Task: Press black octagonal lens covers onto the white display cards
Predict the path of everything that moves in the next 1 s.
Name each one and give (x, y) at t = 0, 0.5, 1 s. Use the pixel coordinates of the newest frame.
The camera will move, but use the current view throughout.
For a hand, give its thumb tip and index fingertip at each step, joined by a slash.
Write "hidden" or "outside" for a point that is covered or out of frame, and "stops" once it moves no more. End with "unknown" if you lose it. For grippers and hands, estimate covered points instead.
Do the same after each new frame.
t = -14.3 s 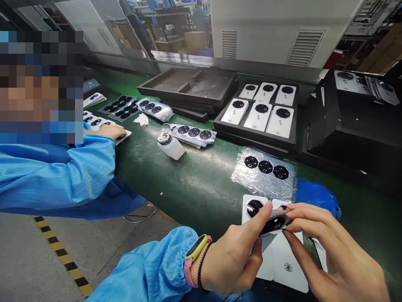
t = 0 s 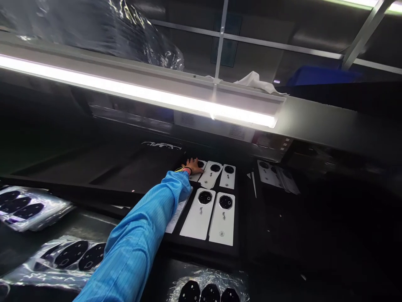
left hand: (200, 167)/(198, 162) (201, 168)/(198, 161) (206, 160)/(203, 154)

